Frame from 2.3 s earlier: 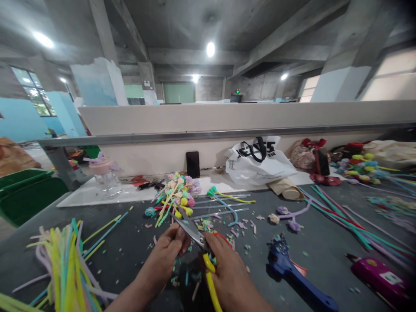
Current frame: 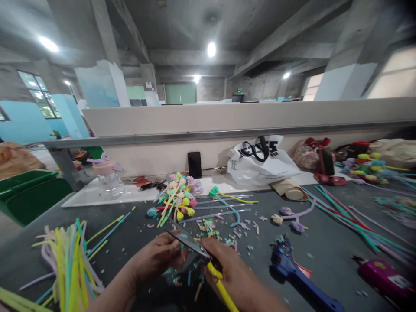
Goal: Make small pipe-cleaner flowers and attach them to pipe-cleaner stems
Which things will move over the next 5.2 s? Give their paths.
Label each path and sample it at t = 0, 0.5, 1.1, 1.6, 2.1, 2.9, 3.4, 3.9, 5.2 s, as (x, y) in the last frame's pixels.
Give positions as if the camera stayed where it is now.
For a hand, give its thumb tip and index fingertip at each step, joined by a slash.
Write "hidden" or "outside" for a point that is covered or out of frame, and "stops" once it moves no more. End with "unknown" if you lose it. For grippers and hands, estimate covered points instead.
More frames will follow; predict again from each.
scissors with red and yellow handles: (209, 258) (209, 249) (210, 245) (213, 245) (218, 237) (212, 268) (217, 276) stops
pipe-cleaner flower with teal stem: (183, 240) (182, 237) hidden hidden (183, 228) (190, 229) (218, 208) (233, 225) (206, 250)
left hand: (181, 243)/(182, 258) (181, 236)/(182, 253) (190, 238)/(192, 243) (191, 238)/(193, 239) (181, 222)/(191, 226) (196, 228)/(195, 227) (223, 212)/(219, 211) (230, 233)/(231, 231) (209, 246)/(204, 250)
right hand: (211, 270)/(197, 249) (212, 264)/(196, 238) (220, 263)/(206, 231) (224, 262)/(207, 234) (220, 247)/(213, 223) (232, 291)/(211, 244) (247, 241)/(228, 216) (235, 229)/(231, 217) (209, 244)/(208, 243)

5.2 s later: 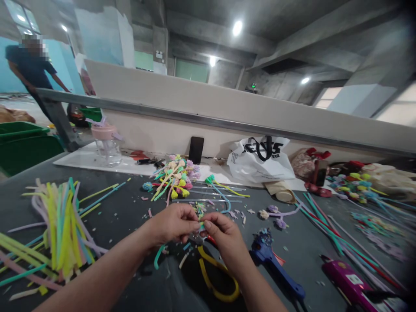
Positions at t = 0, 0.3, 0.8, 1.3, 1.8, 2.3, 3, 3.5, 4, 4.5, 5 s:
pipe-cleaner flower with teal stem: (200, 227) (198, 229) (199, 226) (203, 226) (207, 223) (212, 229) stops
blue hot glue gun: (272, 259) (272, 259) (272, 259) (272, 259) (271, 256) (301, 290) (273, 279) (268, 277) (275, 279) (267, 278) (283, 278)
left hand: (204, 224)/(198, 227) (202, 222)/(194, 231) (203, 221)/(196, 227) (200, 221)/(197, 227) (200, 221)/(199, 228) (203, 226)/(205, 234) (205, 227)/(207, 234) (205, 227)/(206, 235) stops
right hand: (204, 222)/(202, 222) (202, 223)/(200, 224) (204, 224)/(205, 218) (272, 247)/(265, 231) (282, 267)/(274, 254) (310, 296)/(276, 293) (275, 290)/(255, 281) (272, 289)/(255, 265) (279, 290)/(259, 274) (270, 287)/(256, 266) (282, 285)/(264, 273)

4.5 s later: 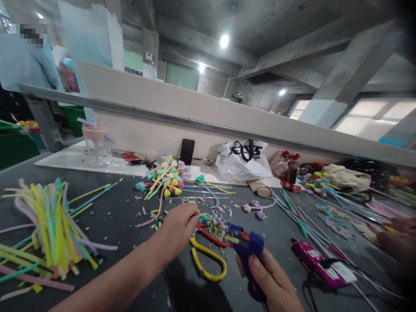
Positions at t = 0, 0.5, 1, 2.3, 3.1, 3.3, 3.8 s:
blue hot glue gun: (247, 249) (258, 246) (247, 251) (264, 255) (251, 242) (257, 248) (257, 248)
right hand: (249, 255)/(239, 244) (257, 252)/(245, 248) (249, 259)/(238, 258) (266, 260)/(252, 255) (246, 240)/(243, 225) (225, 229)/(219, 220) (215, 223)/(211, 226)

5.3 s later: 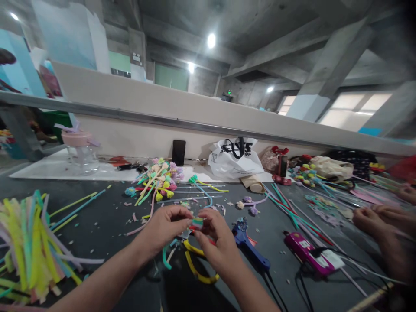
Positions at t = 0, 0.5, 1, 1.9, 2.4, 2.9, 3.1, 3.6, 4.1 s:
pipe-cleaner flower with teal stem: (196, 224) (193, 220) (191, 214) (191, 215) (186, 194) (179, 172) (180, 173) (181, 174) (187, 172)
left hand: (192, 222)/(194, 221) (190, 217)/(190, 217) (189, 211)/(186, 213) (183, 227)/(191, 217) (187, 203)/(189, 204) (182, 177)/(183, 181) (182, 176)/(185, 180) (185, 176)/(186, 183) (190, 173)/(188, 170)
right hand: (201, 232)/(199, 219) (196, 225)/(192, 220) (189, 219)/(188, 214) (193, 224)/(191, 219) (189, 205)/(194, 187) (184, 170)/(183, 172) (186, 171)/(184, 174) (185, 173)/(185, 175) (188, 174)/(186, 166)

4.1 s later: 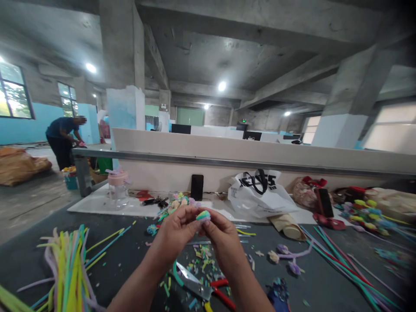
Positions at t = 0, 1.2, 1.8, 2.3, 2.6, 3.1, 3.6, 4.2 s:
pipe-cleaner flower with teal stem: (203, 218) (202, 217) (204, 218) (196, 227) (192, 224) stops
left hand: (205, 221)/(204, 216) (203, 218)/(203, 226) (206, 225)/(206, 219) (201, 229)/(202, 226) (196, 225)/(196, 223) (196, 225)/(199, 222) (195, 227)/(198, 229) (194, 225)/(196, 231)
right hand: (204, 221)/(202, 211) (204, 221)/(195, 220) (204, 220)/(198, 220) (197, 229)/(197, 245) (202, 225)/(190, 238) (196, 224)/(192, 240) (197, 225)/(192, 242) (195, 230)/(190, 240)

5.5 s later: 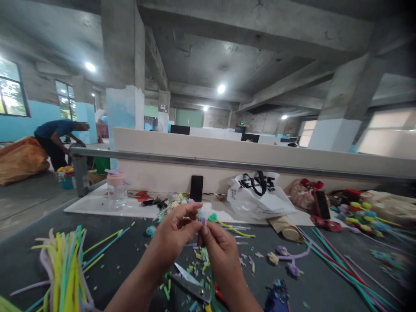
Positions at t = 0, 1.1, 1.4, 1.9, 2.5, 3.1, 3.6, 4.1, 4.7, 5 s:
left hand: (201, 224)/(203, 208) (198, 220)/(197, 225) (200, 221)/(199, 227) (196, 216)/(198, 218) (198, 220)/(197, 225) (195, 219)/(196, 228) (193, 221)/(195, 224) (190, 223)/(191, 232) (190, 218)/(197, 219) (195, 221)/(203, 218)

